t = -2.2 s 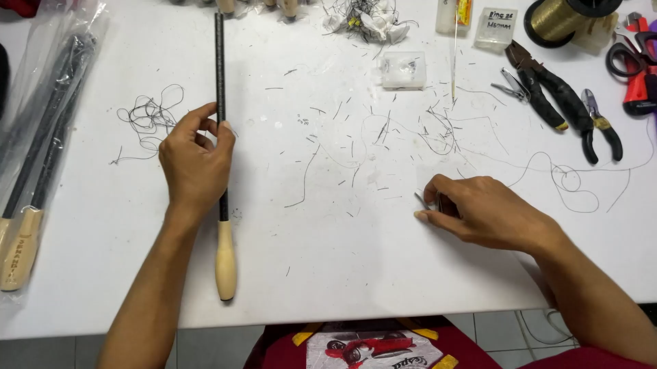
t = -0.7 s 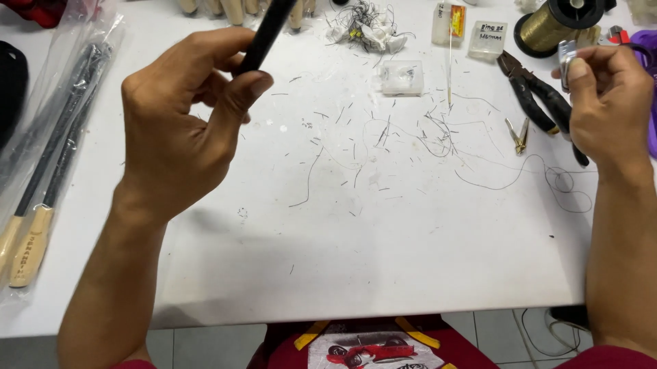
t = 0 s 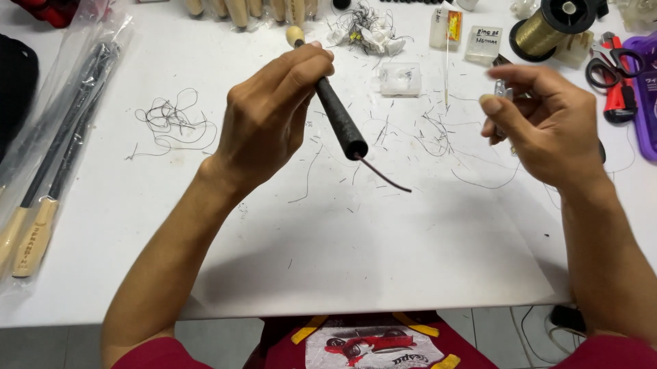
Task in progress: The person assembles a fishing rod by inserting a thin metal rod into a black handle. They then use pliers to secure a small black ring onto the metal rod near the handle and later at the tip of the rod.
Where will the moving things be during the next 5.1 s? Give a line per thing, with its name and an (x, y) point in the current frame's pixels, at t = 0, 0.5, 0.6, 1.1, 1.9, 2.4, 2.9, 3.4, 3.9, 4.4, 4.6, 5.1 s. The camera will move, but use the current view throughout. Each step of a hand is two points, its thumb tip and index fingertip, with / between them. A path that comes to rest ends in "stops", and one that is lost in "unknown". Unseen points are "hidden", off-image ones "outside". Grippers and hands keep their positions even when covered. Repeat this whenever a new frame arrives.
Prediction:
black fishing rod with wooden handle: (321, 87) (346, 127) (347, 129) (358, 104) (399, 86) (378, 95) (348, 119) (357, 113) (353, 112) (349, 108) stops
silver nail clipper: (501, 103) (409, 206) (406, 212) (457, 200) (588, 167) (454, 183) hidden hidden hidden hidden hidden (423, 175)
left hand: (315, 72)/(328, 68) (329, 121)/(354, 127) (335, 126)/(358, 132) (301, 94)/(305, 73) (227, 49)/(234, 48) (250, 49)/(256, 49) (388, 201)/(398, 193) (394, 201)/(404, 193) (376, 200)/(404, 186) (386, 184)/(401, 175) (387, 181)/(402, 174) (391, 179)/(400, 172)
right hand: (486, 101)/(493, 75) (361, 209)/(372, 173) (357, 198)/(362, 180) (385, 159)/(384, 138) (569, 111)/(545, 96) (433, 157)/(431, 129) (394, 191)/(377, 161) (401, 173)/(384, 145) (395, 164)/(383, 139) (403, 145)/(382, 130) (402, 145)/(384, 129) (389, 142)/(383, 127)

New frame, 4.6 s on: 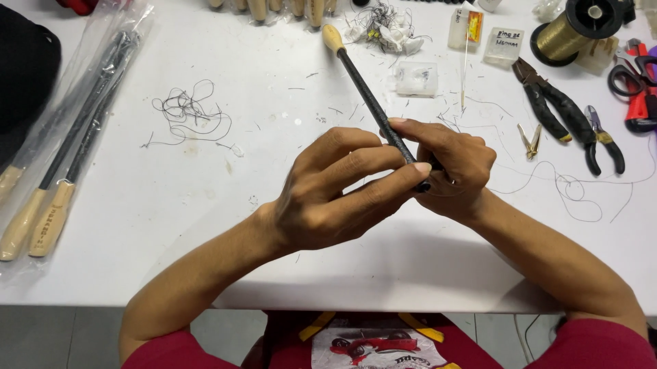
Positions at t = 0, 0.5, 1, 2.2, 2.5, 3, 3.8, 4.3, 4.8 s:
black fishing rod with wooden handle: (370, 100) (369, 99) (365, 99) (366, 102) (366, 102) (367, 96) (368, 92) (373, 50) (296, 142)
silver nail clipper: hidden (438, 173) (436, 173) (433, 155) (431, 151) (437, 147) (436, 143) hidden hidden
left hand: (404, 175)/(420, 169) (408, 173)/(418, 166) (409, 173)/(414, 164) (407, 174)/(413, 168) (408, 172)/(413, 168) (414, 163)/(416, 158) (415, 152)/(420, 150) (469, 106)/(484, 93) (475, 20)/(421, 35)
right hand: (419, 142)/(400, 125) (405, 139)/(400, 123) (409, 136)/(395, 123) (401, 136)/(403, 123) (394, 126)/(408, 122) (401, 134)/(419, 124) (401, 137)/(411, 91) (358, 102)/(350, 73) (331, 126)/(320, 145)

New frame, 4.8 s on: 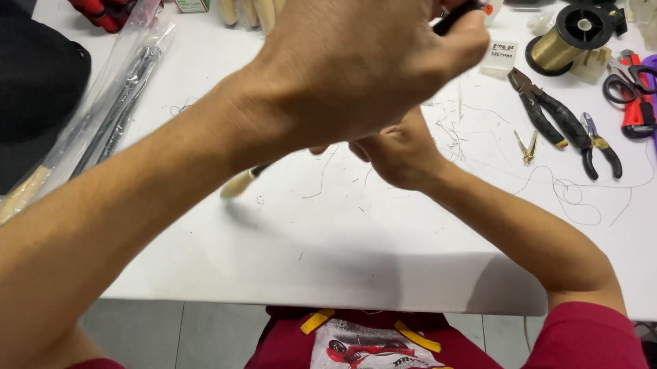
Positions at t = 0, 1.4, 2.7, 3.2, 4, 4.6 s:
black fishing rod with wooden handle: (298, 133) (283, 227) (281, 210) stops
silver nail clipper: hidden (365, 94) (338, 107) stops
left hand: (451, 26)/(404, 38) (307, 145)/(309, 149) (304, 130)/(305, 135) stops
right hand: (330, 122)/(322, 141) (361, 103)/(365, 97) (338, 117)/(345, 101) stops

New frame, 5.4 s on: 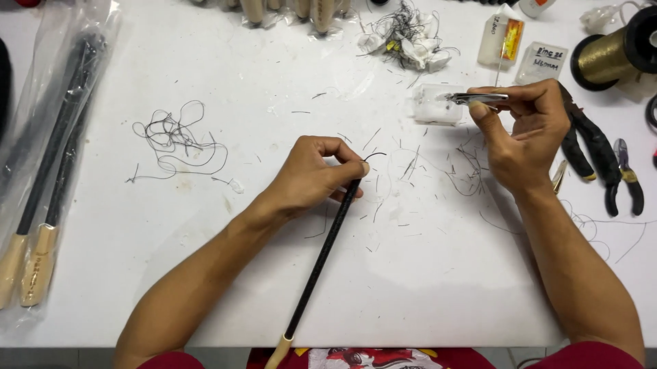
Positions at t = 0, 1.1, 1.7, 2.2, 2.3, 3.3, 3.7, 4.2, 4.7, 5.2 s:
black fishing rod with wooden handle: (319, 266) (354, 254) (353, 248) (355, 247) (355, 246) (357, 246) (359, 242) (366, 256) (379, 272) (388, 285)
silver nail clipper: (478, 99) (477, 104) (474, 106) (470, 107) (470, 107) (469, 107) (472, 108) (489, 107) (537, 113) (578, 202)
left hand: (368, 166)/(356, 174) (416, 162)/(411, 164) (412, 154)/(404, 158) (412, 154)/(407, 157) (413, 155)/(407, 157) (415, 153)/(411, 156) (417, 151)/(414, 153) (433, 169)/(427, 169) (452, 188)/(437, 192) (467, 209)/(455, 203)
right hand: (471, 103)/(502, 97) (473, 110)/(498, 105) (470, 110)/(493, 105) (468, 112)/(487, 108) (467, 112)/(486, 108) (466, 113)/(486, 109) (467, 114)/(487, 109) (478, 114)/(503, 111) (527, 123)/(578, 119) (558, 208)/(624, 207)

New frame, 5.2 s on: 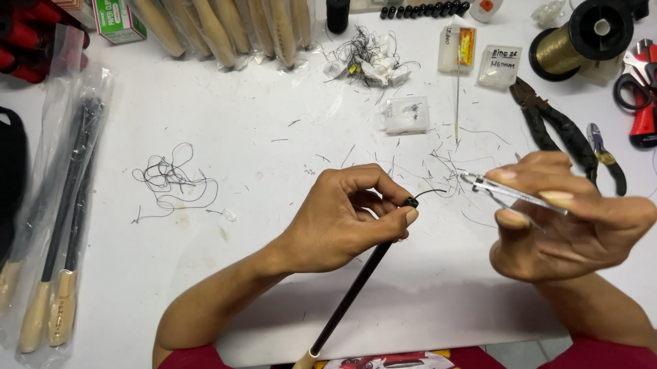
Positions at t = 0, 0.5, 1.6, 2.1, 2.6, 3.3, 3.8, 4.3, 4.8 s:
silver nail clipper: (510, 197) (469, 245) (463, 245) (462, 243) (460, 241) stops
left hand: (414, 215)/(407, 210) (420, 222)/(421, 216) stops
right hand: (495, 204)/(548, 197) (464, 254)/(515, 250) (455, 258)/(507, 255) (457, 251)/(504, 254) stops

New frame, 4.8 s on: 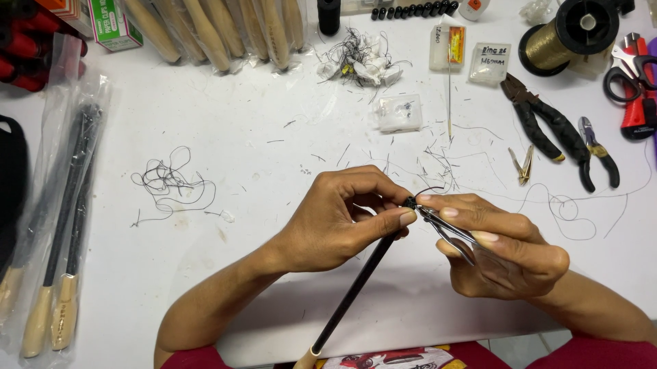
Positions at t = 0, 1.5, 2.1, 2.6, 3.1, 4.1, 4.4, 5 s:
black fishing rod with wooden handle: (352, 292) (352, 293) (353, 292) (356, 297) (358, 309) stops
silver nail clipper: (451, 230) (451, 228) (461, 226) (516, 224) (493, 244) (479, 251) stops
left hand: (412, 213)/(416, 208) (411, 215)/(415, 209) (410, 214)/(414, 208) (414, 216)/(413, 212) (425, 227)/(428, 217) (432, 235)/(438, 223) stops
right hand: (448, 241)/(494, 246) (448, 243)/(497, 237) (452, 246)/(504, 233) (507, 244)/(583, 230) (483, 262)/(546, 248) (477, 268)/(525, 261) (478, 266)/(524, 261) (477, 264)/(525, 254)

